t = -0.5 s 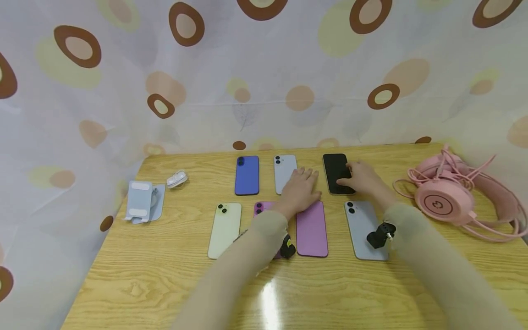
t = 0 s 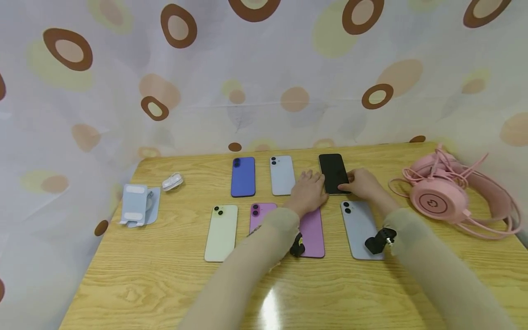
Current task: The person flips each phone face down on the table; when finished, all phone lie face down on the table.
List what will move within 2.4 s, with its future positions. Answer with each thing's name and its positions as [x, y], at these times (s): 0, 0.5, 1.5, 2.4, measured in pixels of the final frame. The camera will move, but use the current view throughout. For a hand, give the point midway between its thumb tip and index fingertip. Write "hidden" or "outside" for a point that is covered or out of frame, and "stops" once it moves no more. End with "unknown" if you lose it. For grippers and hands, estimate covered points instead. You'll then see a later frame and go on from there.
light blue smartphone with black screen: [334, 173] [331, 172] [309, 169] [304, 171]
left hand: [330, 184] [328, 183] [316, 169] [302, 173]
right hand: [346, 180] [343, 177] [319, 167] [311, 179]

